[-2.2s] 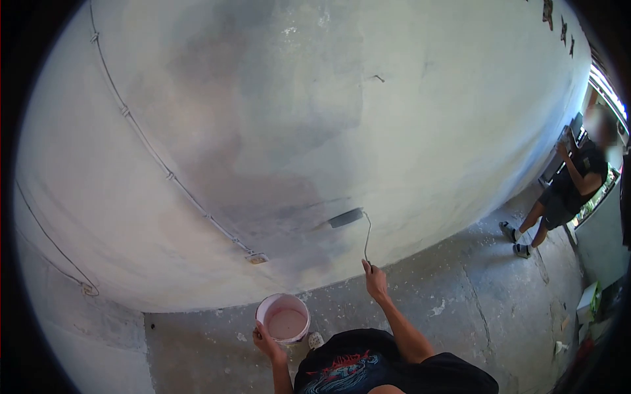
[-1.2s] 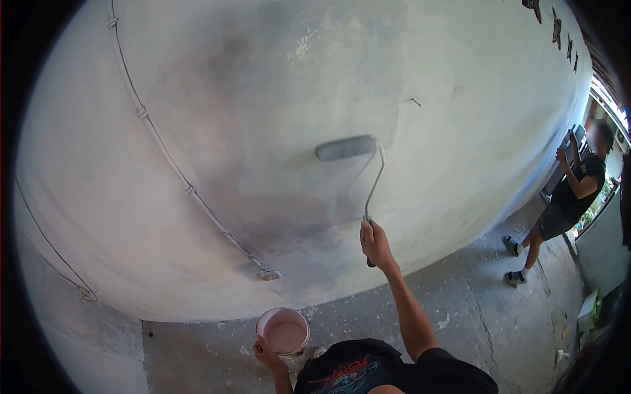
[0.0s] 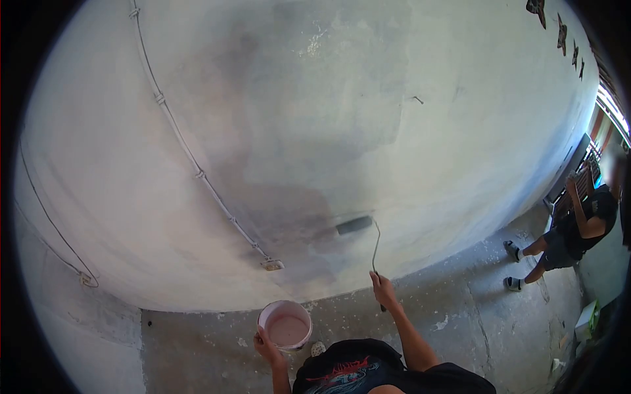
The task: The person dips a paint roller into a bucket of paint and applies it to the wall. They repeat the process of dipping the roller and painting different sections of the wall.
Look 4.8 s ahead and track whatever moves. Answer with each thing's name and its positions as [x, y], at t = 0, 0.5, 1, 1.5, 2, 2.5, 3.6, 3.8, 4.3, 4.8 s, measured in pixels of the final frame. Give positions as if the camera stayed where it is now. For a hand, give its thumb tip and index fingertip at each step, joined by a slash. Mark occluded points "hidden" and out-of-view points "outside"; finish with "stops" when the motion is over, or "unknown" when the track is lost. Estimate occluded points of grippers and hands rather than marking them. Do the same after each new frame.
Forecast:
pink plastic paint bucket: [285, 326] [302, 288] [354, 291] [373, 310] [400, 308] [394, 309] [322, 275] [326, 271] [341, 264] [320, 281]
paint roller with black handle: [354, 226] [366, 239] [344, 285] [387, 310] [409, 308] [403, 306] [342, 279] [345, 278] [365, 246] [400, 130]
left hand: [258, 329]/[264, 330] [274, 286]/[273, 287] [334, 292]/[329, 297] [345, 310]/[346, 309] [379, 303]/[376, 304] [369, 307]/[371, 309] [293, 272]/[296, 275] [299, 265]/[299, 268] [311, 256]/[313, 260] [292, 275]/[297, 279]
right hand: [373, 272]/[374, 285] [404, 306]/[406, 311] [408, 317]/[404, 305] [421, 325]/[409, 317] [430, 318]/[424, 314] [418, 325]/[418, 314] [425, 311]/[420, 310] [413, 323]/[407, 323] [389, 325]/[392, 330] [405, 238]/[413, 234]

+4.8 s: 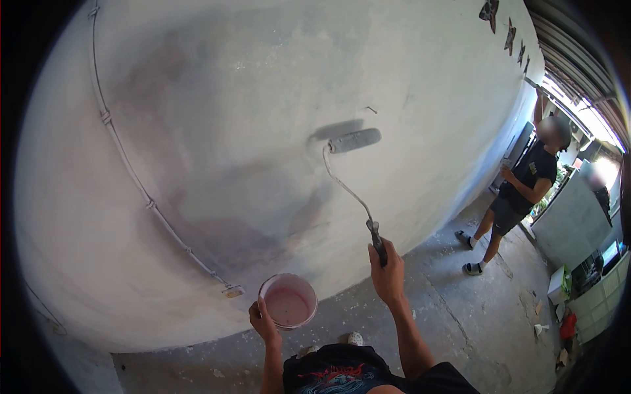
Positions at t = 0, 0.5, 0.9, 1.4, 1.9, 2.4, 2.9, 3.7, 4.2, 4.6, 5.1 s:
pink plastic paint bucket: [288, 301] [275, 309] [282, 303] [285, 297] [285, 302] [281, 312] [280, 309] [284, 310] [284, 312] [280, 311] [287, 311]
paint roller with black handle: [355, 141] [338, 159] [331, 205] [340, 138] [330, 204] [331, 187] [330, 184] [329, 235] [351, 189] [340, 228] [360, 180]
left hand: [259, 300]/[263, 303] [248, 310]/[252, 312] [254, 300]/[259, 304] [257, 295]/[260, 299] [259, 298]/[262, 302] [254, 310]/[258, 314] [254, 307]/[259, 312] [257, 307]/[260, 311] [257, 310]/[261, 314] [253, 310]/[257, 313] [260, 310]/[263, 313]
right hand: [371, 247]/[377, 242] [346, 245]/[352, 252] [340, 274]/[346, 278] [350, 232]/[357, 239] [344, 274]/[350, 279] [348, 258]/[354, 263] [339, 252]/[344, 257] [343, 284]/[348, 294] [354, 250]/[356, 262] [350, 277]/[355, 291] [367, 243]/[364, 260]

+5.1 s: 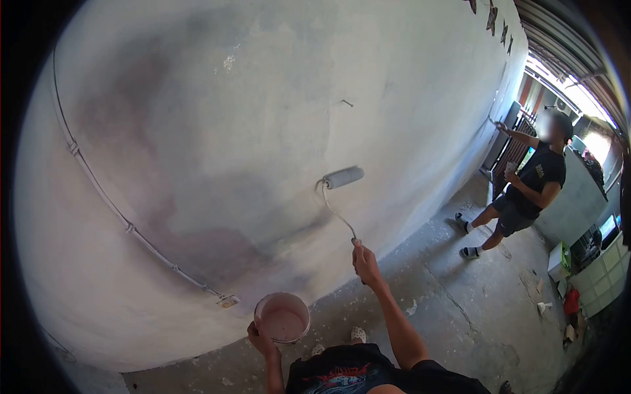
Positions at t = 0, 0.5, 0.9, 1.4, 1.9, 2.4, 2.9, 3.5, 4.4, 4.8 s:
pink plastic paint bucket: [282, 318] [272, 315] [281, 312] [282, 313] [278, 313] [281, 314] [279, 314] [278, 318] [280, 328] [320, 297]
paint roller with black handle: [343, 177] [334, 224] [337, 215] [342, 213] [342, 173] [339, 157] [345, 160] [342, 187] [349, 165] [379, 226]
left hand: [255, 320]/[259, 321] [245, 317]/[251, 320] [254, 312]/[259, 315] [255, 313]/[260, 316] [252, 311]/[256, 314] [253, 313]/[259, 316] [251, 314]/[256, 316] [252, 317]/[256, 320] [252, 331]/[257, 333] [290, 299]/[287, 302]
right hand: [356, 243]/[355, 260] [350, 271]/[353, 284] [356, 264]/[360, 278] [361, 260]/[365, 273] [366, 232]/[371, 246] [358, 222]/[361, 236] [357, 227]/[358, 250] [357, 243]/[359, 262] [362, 226]/[362, 244] [396, 271]/[397, 285]

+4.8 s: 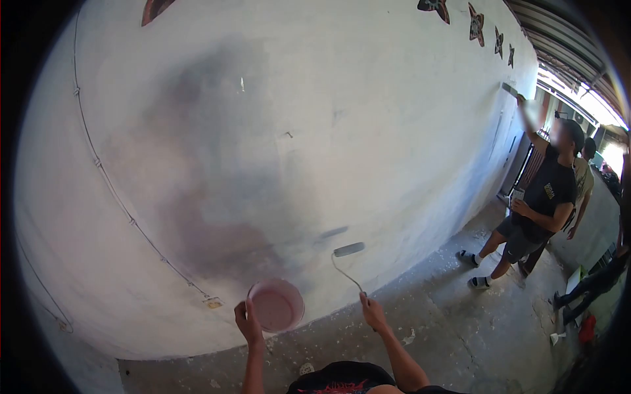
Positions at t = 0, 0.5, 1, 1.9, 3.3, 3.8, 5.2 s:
pink plastic paint bucket: [276, 305] [314, 279] [347, 293] [346, 332] [360, 330] [367, 331] [366, 329]
paint roller with black handle: [349, 249] [374, 258] [338, 286] [350, 336] [380, 324] [380, 325] [372, 320]
left hand: [246, 300]/[248, 304] [291, 273]/[287, 273] [331, 282]/[324, 283] [326, 323]/[320, 328] [337, 333]/[333, 340] [346, 335]/[340, 341] [345, 331]/[337, 338]
right hand: [361, 294]/[365, 309] [425, 325]/[427, 320] [396, 331]/[397, 321] [380, 346]/[373, 343] [374, 358]/[373, 345] [369, 358]/[369, 345] [368, 356]/[366, 341]

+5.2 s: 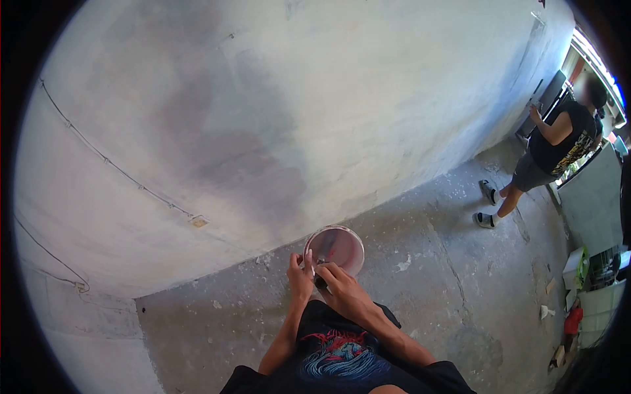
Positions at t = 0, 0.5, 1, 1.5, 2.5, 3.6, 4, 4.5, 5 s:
pink plastic paint bucket: [334, 253] [331, 251] [309, 252] [277, 271] [247, 263] [252, 267] [255, 262] [253, 266] [258, 263]
paint roller with black handle: [328, 246] [334, 245] [314, 250] outside outside outside outside [300, 26] outside
left hand: [309, 253]/[303, 260] [306, 252]/[299, 258] [287, 254]/[283, 263] [263, 281]/[268, 288] [237, 275]/[246, 290] [243, 279]/[252, 290] [245, 275]/[251, 288] [243, 278]/[250, 292] [249, 275]/[256, 290]
right hand: [320, 289]/[317, 271] [329, 285]/[330, 268] [406, 260]/[405, 255] [420, 123]/[425, 108] [314, 77]/[325, 62] [315, 102]/[325, 86] [315, 85]/[325, 69] [316, 128]/[325, 112] [314, 71]/[322, 57]

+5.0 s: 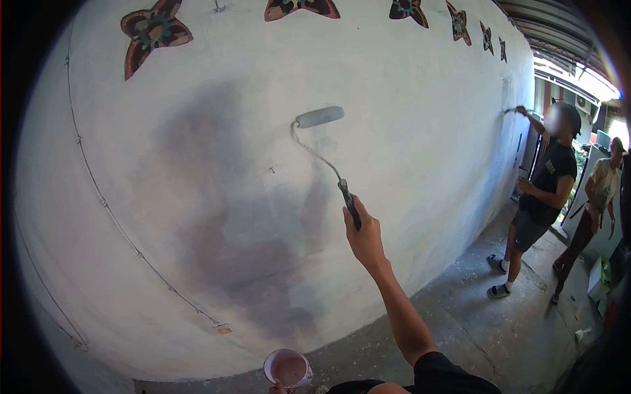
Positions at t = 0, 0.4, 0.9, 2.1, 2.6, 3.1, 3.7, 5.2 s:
paint roller with black handle: [319, 117] [325, 153] [326, 162] [329, 190] [329, 187] [337, 237] [332, 222] [322, 252]
left hand: [279, 379]/[286, 392] [290, 378]/[288, 388] [279, 376]/[286, 389] [280, 376]/[287, 388] [282, 378]/[287, 387] [281, 382]/[283, 387] [275, 382]/[281, 387] [281, 386]/[272, 386]
right hand: [347, 210]/[351, 197] [343, 243]/[348, 229] [348, 247]/[351, 236] [344, 265]/[349, 263] [346, 262]/[353, 267] [354, 296]/[360, 298] [343, 285]/[347, 289] [342, 308]/[347, 313]

